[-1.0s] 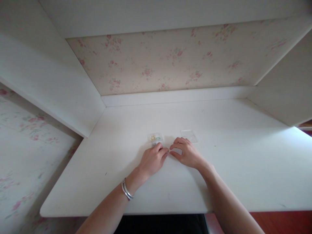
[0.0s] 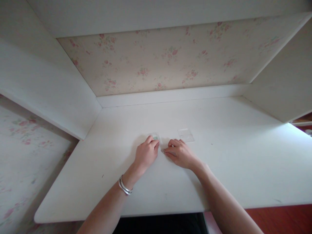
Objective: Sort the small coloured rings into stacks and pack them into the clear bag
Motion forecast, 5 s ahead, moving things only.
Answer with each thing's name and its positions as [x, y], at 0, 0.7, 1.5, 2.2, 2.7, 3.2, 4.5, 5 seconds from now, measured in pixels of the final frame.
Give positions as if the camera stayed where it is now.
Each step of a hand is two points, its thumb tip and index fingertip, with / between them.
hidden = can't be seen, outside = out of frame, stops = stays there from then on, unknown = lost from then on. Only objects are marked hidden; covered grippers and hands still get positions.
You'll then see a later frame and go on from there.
left hand: [159, 144]/[160, 143] [164, 156]/[165, 156] [163, 156]/[163, 153] [160, 152]/[161, 152] [155, 143]/[157, 142] [162, 154]/[164, 155] [164, 157]/[163, 158] [160, 144]/[160, 145]
right hand: [167, 153]/[165, 154] [162, 143]/[159, 143] [167, 146]/[164, 147] [164, 151]/[163, 152] [165, 151]/[165, 154] [162, 140]/[160, 140] [168, 147]/[167, 149] [169, 147]/[169, 149]

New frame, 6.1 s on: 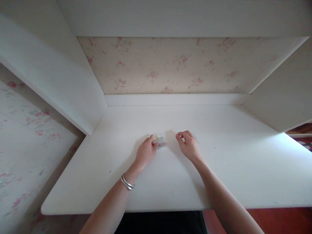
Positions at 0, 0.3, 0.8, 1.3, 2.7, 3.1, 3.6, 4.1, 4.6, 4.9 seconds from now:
clear plastic box base: [159, 141] [162, 145] [162, 148] [162, 147] [165, 153] [165, 152] [166, 151] stops
clear plastic lid: [192, 136] [193, 138] [180, 136] [164, 144] [163, 146] [165, 145] stops
bunch of small coloured rings: [160, 142] [162, 146] [162, 149] [163, 148] [165, 154] [166, 153] [166, 152] stops
left hand: [157, 143]/[155, 136] [159, 145]/[158, 138] [160, 144]/[159, 137] [163, 152]/[159, 135] [164, 155]/[159, 139] [167, 158]/[161, 139] [161, 153]/[161, 139] [166, 161]/[162, 139] [167, 159]/[163, 140] [168, 159]/[164, 140]
right hand: [178, 136]/[177, 136] [186, 141]/[187, 140] [188, 134]/[186, 135] [173, 142]/[170, 143] [172, 145]/[170, 143] [173, 142]/[172, 139] [177, 139]/[176, 137] [174, 144]/[171, 142] stops

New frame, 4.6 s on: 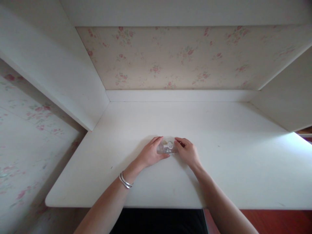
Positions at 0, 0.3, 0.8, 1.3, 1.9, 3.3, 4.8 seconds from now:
right hand: [177, 141]/[174, 139] [177, 141]/[175, 139] [175, 142]/[175, 138] [176, 141]/[175, 138] [177, 141]/[175, 138] [177, 142]/[174, 139] [172, 154]/[171, 138]

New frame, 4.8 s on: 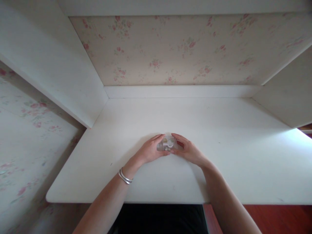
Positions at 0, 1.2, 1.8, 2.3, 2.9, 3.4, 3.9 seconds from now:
clear plastic box base: [167, 144] [168, 144] [171, 142] [232, 118] [226, 118] stops
clear plastic lid: [168, 142] [168, 142] [172, 140] [232, 116] [226, 117] stops
bunch of small coloured rings: [167, 145] [168, 146] [171, 143] [232, 119] [225, 119] stops
left hand: [169, 154]/[166, 135] [168, 156]/[165, 134] [170, 154]/[165, 131] [165, 144]/[164, 135] [165, 142]/[164, 138] [163, 140]/[164, 143] [163, 145]/[168, 141]
right hand: [172, 150]/[171, 135] [173, 154]/[172, 135] [183, 142]/[182, 131] [234, 118]/[235, 115] [233, 114]/[232, 113] [158, 130]/[156, 130] [156, 136]/[151, 139]

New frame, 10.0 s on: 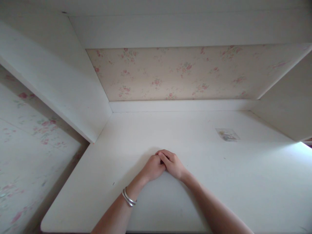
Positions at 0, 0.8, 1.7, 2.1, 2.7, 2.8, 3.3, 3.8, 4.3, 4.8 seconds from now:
clear plastic box base: [228, 135] [228, 135] [228, 135] [228, 135] [226, 135] [223, 134] [156, 149] [166, 151] [145, 132] [134, 123]
clear plastic lid: [228, 135] [228, 135] [228, 135] [228, 135] [226, 133] [223, 133] [157, 148] [171, 144] [182, 138] [183, 137]
bunch of small coloured rings: [227, 136] [227, 136] [227, 136] [227, 136] [228, 136] [226, 135] [156, 148] [164, 151] [143, 134] [141, 127]
left hand: [165, 163]/[172, 159] [165, 163]/[172, 159] [165, 163]/[172, 161] [167, 162]/[171, 163] [170, 161]/[167, 166] [170, 160]/[168, 163] [162, 150]/[164, 145] [165, 150]/[167, 148] [144, 128]/[142, 131] [135, 121]/[132, 124]
right hand: [161, 153]/[155, 155] [161, 153]/[155, 155] [161, 153]/[154, 154] [163, 151]/[159, 153] [223, 135]/[233, 132] [219, 135]/[227, 131] [165, 152]/[162, 144] [177, 146]/[168, 150] [186, 143]/[174, 142] [183, 142]/[174, 140]

